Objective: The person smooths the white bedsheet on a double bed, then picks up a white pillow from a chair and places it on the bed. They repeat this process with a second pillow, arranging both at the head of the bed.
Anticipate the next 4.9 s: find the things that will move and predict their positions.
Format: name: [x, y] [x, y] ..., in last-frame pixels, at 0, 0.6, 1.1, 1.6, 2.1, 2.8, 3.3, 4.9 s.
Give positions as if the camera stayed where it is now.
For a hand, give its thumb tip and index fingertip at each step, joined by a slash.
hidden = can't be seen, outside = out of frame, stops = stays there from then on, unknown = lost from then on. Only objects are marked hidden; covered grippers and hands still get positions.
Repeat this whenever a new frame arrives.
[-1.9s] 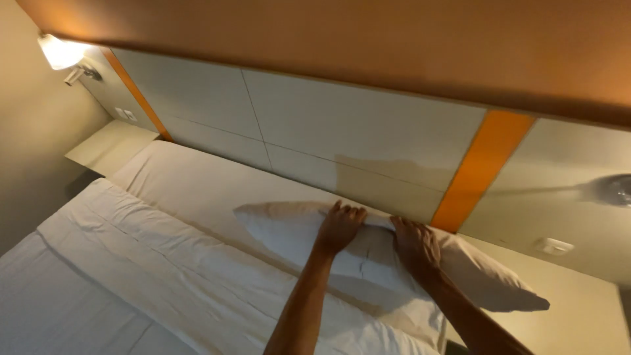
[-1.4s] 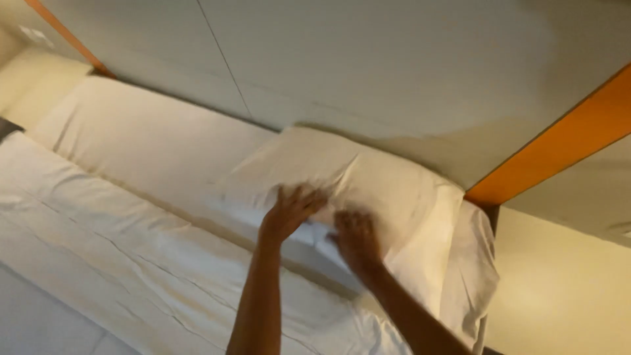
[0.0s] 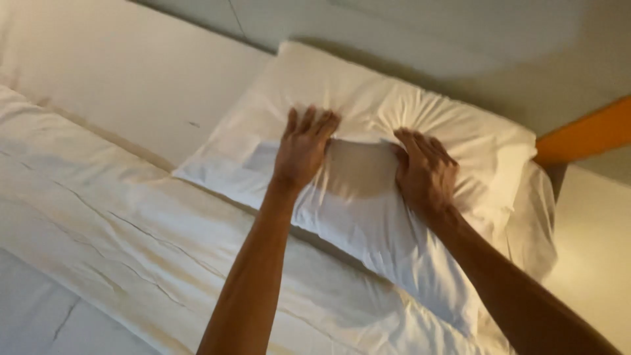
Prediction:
white pillow: [360, 177] [328, 144] [326, 157] [338, 154] [343, 164] [338, 160] [309, 187] [417, 84]
left hand: [330, 138]/[337, 116] [305, 107]/[296, 74] [323, 116]/[318, 83] [326, 161]/[318, 131] [292, 205]/[306, 176] [298, 196]/[304, 172] [259, 184]/[281, 164] unknown
right hand: [400, 146]/[398, 130] [343, 125]/[357, 92] [325, 130]/[345, 91] [329, 185]/[346, 148] [325, 248]/[354, 198] [358, 229]/[356, 200] [321, 242]/[335, 213] [406, 53]/[445, 5]

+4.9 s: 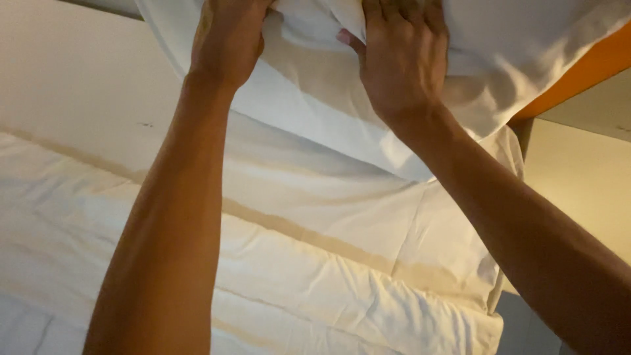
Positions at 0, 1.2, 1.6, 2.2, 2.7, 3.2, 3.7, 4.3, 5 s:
white pillow: [355, 64] [322, 131] [325, 138] [326, 131] [298, 152] [302, 166] [297, 165] [292, 168] [291, 160]
right hand: [341, 38]/outside [329, 119]/[364, 70] [332, 139]/[358, 91] [347, 110]/[346, 100] [315, 132]/[315, 105] [312, 169]/[323, 128] [314, 212]/[327, 166] [306, 161]/[328, 114] [321, 122]/[316, 108]

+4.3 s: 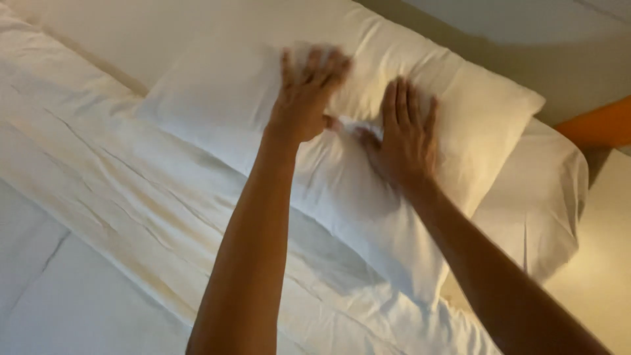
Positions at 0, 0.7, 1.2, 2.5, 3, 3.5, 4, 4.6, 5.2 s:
white pillow: [340, 138] [346, 132] [345, 114] [333, 86] stops
left hand: [336, 120]/[333, 57] [328, 77]/[338, 63] [342, 51]/[348, 35] [393, 236]/[394, 200] [515, 334]/[494, 273] outside unknown
right hand: [355, 132]/[390, 83] [387, 92]/[384, 74] [398, 72]/[393, 50] [411, 231]/[412, 196] [625, 300]/outside unknown

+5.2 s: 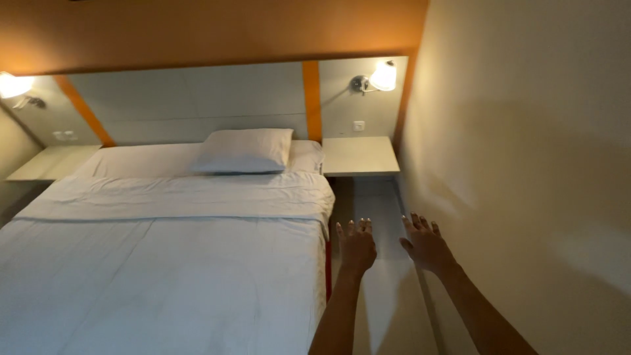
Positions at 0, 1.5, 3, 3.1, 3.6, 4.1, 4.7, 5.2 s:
left hand: [369, 242]/[367, 219] outside outside unknown
right hand: [401, 238]/[406, 215] outside unknown

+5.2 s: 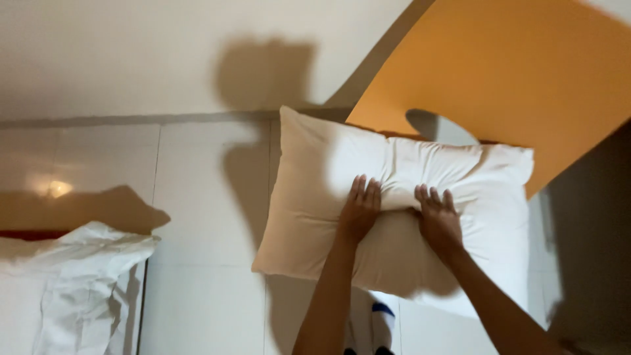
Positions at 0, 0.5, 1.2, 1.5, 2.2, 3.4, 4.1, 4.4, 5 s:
white pillow: [397, 215] outside outside outside outside hidden hidden hidden hidden
left hand: [375, 204]/[375, 187] [343, 275]/[343, 244] outside/[112, 347] outside outside unknown
right hand: [411, 214]/[419, 192] [415, 261]/[407, 234] [254, 288]/[201, 271] outside/[114, 341] outside unknown

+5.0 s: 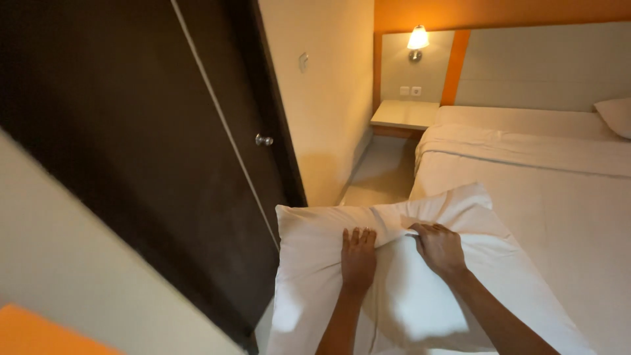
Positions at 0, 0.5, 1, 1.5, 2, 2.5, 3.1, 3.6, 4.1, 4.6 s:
white pillow: [404, 281] [387, 228] [408, 186] [410, 155] [421, 139] [441, 118] [473, 107] [492, 108] [498, 117] [504, 115]
left hand: [370, 248]/[371, 232] [366, 198]/[371, 188] [390, 164]/[396, 156] [406, 140]/[411, 133] [421, 129]/[425, 124] [437, 112]/[441, 108] [465, 102]/[470, 97] [490, 104]/[493, 100] [498, 117]/[496, 106] [504, 111]/[500, 101]
right hand: [415, 238]/[413, 230] [402, 199]/[407, 194] [421, 165]/[426, 162] [433, 136]/[436, 133] [442, 124]/[446, 123] [458, 109]/[460, 108] [488, 101]/[486, 98] [510, 104]/[509, 102] [499, 120]/[507, 110] [515, 117]/[520, 105]

